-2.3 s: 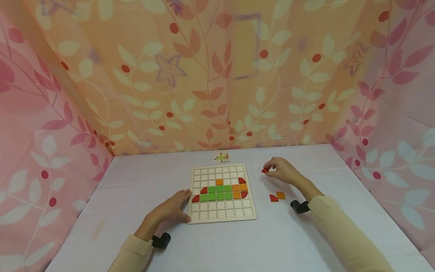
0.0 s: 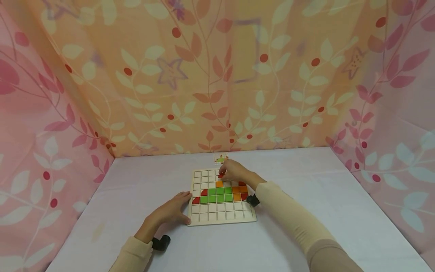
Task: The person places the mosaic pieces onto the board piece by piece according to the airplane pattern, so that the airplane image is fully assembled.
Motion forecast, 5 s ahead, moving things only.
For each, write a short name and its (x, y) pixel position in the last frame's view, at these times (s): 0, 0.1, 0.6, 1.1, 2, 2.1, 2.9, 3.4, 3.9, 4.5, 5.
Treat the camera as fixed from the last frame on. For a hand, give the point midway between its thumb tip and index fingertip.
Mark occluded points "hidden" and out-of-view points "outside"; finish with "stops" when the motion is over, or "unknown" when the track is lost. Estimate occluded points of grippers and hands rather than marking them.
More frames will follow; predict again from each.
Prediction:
right hand: (219, 178) (218, 178) (217, 179) (217, 179) (218, 179) (218, 178) (252, 177) (267, 186) (277, 197) (280, 200) (281, 197)

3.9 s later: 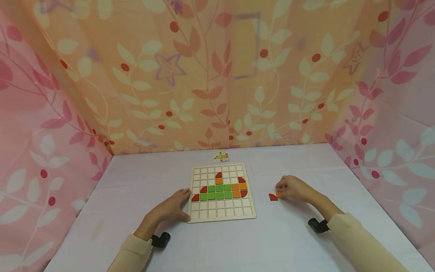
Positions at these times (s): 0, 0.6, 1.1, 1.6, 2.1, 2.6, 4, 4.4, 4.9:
orange square mosaic piece: (279, 194) (279, 194) (281, 192) (272, 189) (258, 189) (241, 193) (220, 203) stops
right hand: (276, 194) (279, 197) (281, 194) (272, 190) (257, 190) (240, 194) (217, 206) (218, 206) (234, 203)

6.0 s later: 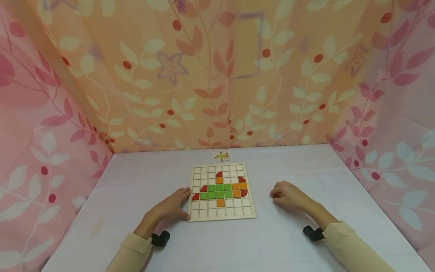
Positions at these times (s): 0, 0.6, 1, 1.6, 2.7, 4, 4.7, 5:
red quarter-circle mosaic piece: (275, 196) (282, 200) (281, 199) (283, 201) (270, 199) (230, 203) (221, 211) (220, 211)
right hand: (271, 201) (280, 204) (278, 202) (282, 203) (270, 202) (229, 207) (220, 216) (220, 215)

